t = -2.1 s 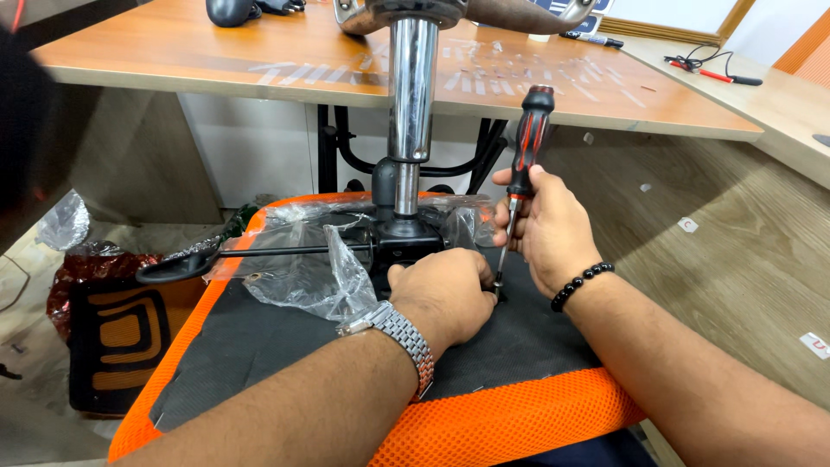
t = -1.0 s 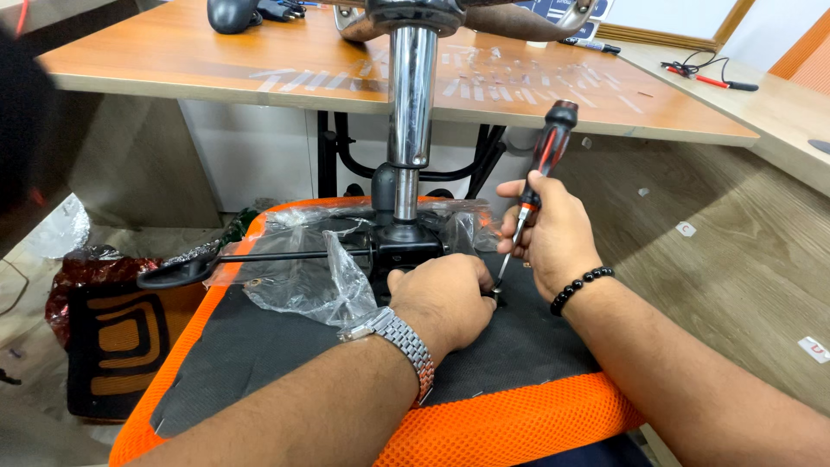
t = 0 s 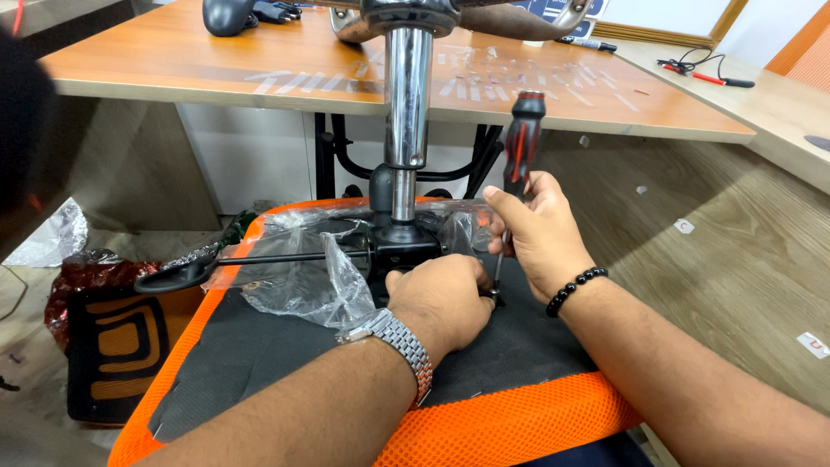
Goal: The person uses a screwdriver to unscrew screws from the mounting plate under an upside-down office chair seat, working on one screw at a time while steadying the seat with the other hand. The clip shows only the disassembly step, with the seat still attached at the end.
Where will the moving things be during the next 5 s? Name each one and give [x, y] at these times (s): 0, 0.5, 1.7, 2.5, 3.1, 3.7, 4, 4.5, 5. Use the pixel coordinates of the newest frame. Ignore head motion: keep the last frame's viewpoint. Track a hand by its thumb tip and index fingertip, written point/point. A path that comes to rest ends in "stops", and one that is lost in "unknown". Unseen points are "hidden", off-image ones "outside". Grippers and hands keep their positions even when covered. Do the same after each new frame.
black and red screwdriver: [517, 180] [518, 180] [501, 178] [521, 184] [510, 183] [512, 181] [527, 186] stops
right hand: [494, 186]/[505, 185] [491, 184]/[500, 191] [498, 187]/[499, 198] [527, 182]/[502, 193] [517, 183]/[494, 193] [511, 187]/[496, 196] [499, 184]/[503, 194] [496, 184]/[507, 201] [489, 195]/[507, 202]

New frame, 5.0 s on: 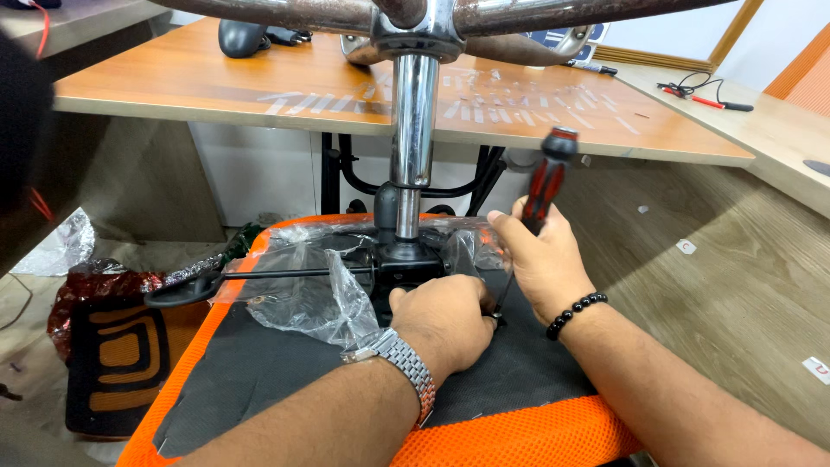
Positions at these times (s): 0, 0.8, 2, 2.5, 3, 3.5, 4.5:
black and red screwdriver: [537, 209] [525, 207] [531, 206] [521, 207] [510, 209] [489, 208] [499, 206]
right hand: [494, 216]/[511, 223] [500, 214]/[506, 223] [516, 203]/[505, 225] [496, 211]/[504, 224] [492, 217]/[510, 216] [487, 218]/[487, 221] [497, 206]/[502, 226]

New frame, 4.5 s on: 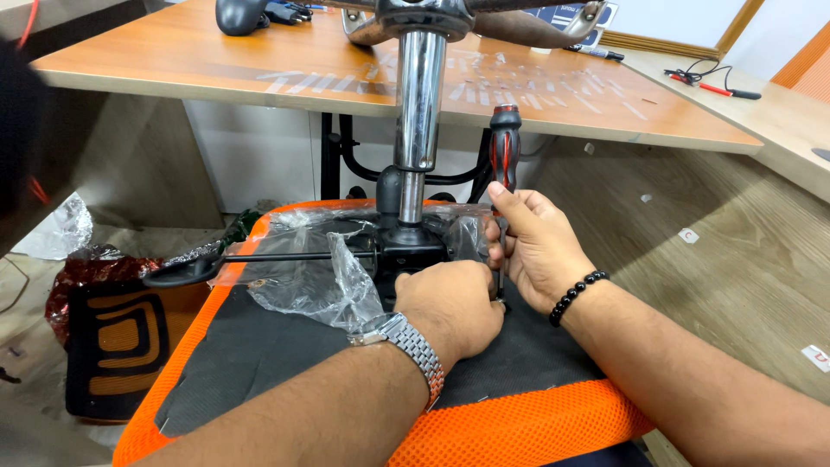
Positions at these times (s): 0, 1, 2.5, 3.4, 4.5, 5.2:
black and red screwdriver: [502, 187] [520, 190] [530, 192] stops
right hand: [499, 187]/[504, 208] [534, 180]/[510, 201] [559, 168]/[527, 193] [554, 165]/[531, 176] [550, 172]/[523, 176] [557, 176]/[512, 197]

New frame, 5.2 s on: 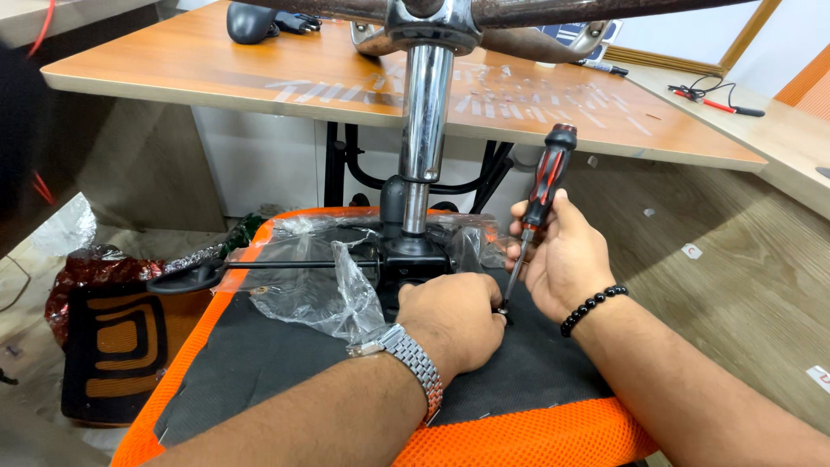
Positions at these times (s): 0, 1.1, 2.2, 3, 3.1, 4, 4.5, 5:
black and red screwdriver: [538, 205] [530, 197] [538, 202] [533, 201] [539, 204] [512, 201] stops
left hand: [500, 324]/[495, 317] [500, 323]/[493, 318] [485, 317]/[495, 290] [494, 323]/[483, 311] stops
right hand: [564, 191]/[518, 211] [528, 194]/[516, 207] [543, 194]/[524, 199] [539, 188]/[531, 196] [558, 192]/[531, 195] [525, 177]/[502, 193] [546, 173]/[516, 194] [536, 174]/[508, 196]

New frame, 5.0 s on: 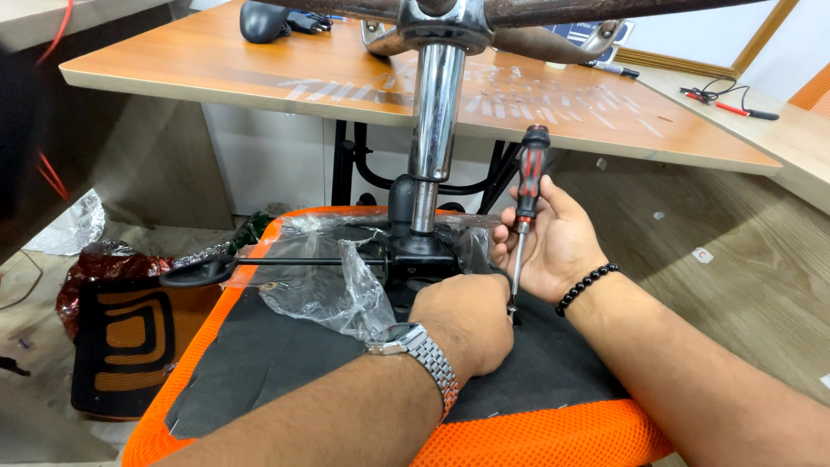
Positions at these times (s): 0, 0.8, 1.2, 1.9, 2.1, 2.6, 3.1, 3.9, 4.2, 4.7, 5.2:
black and red screwdriver: [527, 204] [520, 200] [536, 202] [529, 203] [535, 202] [523, 199] [527, 198] [505, 198] [511, 193] [524, 194] [534, 198]
right hand: [546, 175]/[518, 196] [541, 171]/[506, 196] [558, 167]/[521, 200] [551, 173]/[505, 195] [561, 173]/[531, 198] [541, 172]/[513, 196] [544, 184]/[515, 201] [530, 197]/[506, 211] [508, 193]/[505, 211] [531, 188]/[521, 212] [529, 187]/[523, 209]

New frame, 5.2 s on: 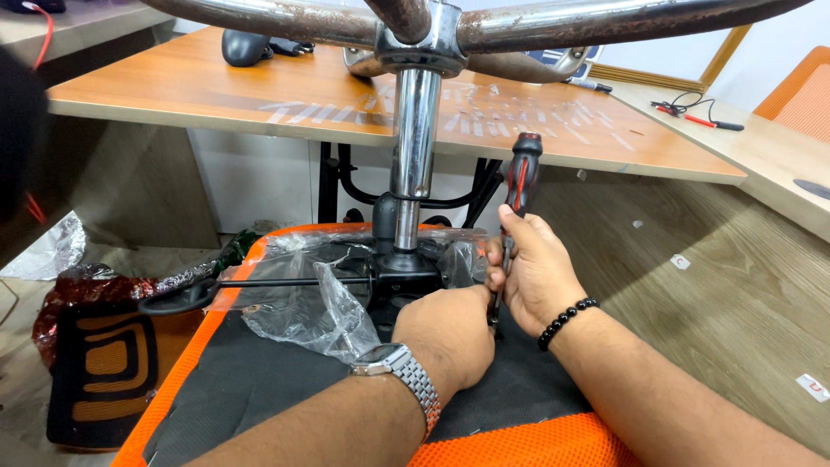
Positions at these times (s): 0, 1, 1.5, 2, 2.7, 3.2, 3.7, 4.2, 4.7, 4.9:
left hand: [485, 332]/[480, 317] [488, 335]/[477, 325] [489, 333]/[476, 325] [489, 333]/[479, 323] [480, 332]/[479, 337] [476, 344]/[473, 348] [468, 332]/[471, 329] [470, 327]/[470, 333] [486, 344]/[481, 314] [486, 344]/[480, 318]
right hand: [508, 204]/[504, 224] [522, 201]/[511, 221] [529, 200]/[511, 216] [539, 201]/[499, 215] [543, 198]/[507, 219] [542, 196]/[504, 216] [549, 196]/[520, 216] [544, 197]/[503, 207] [514, 203]/[509, 185] [532, 202]/[511, 187]

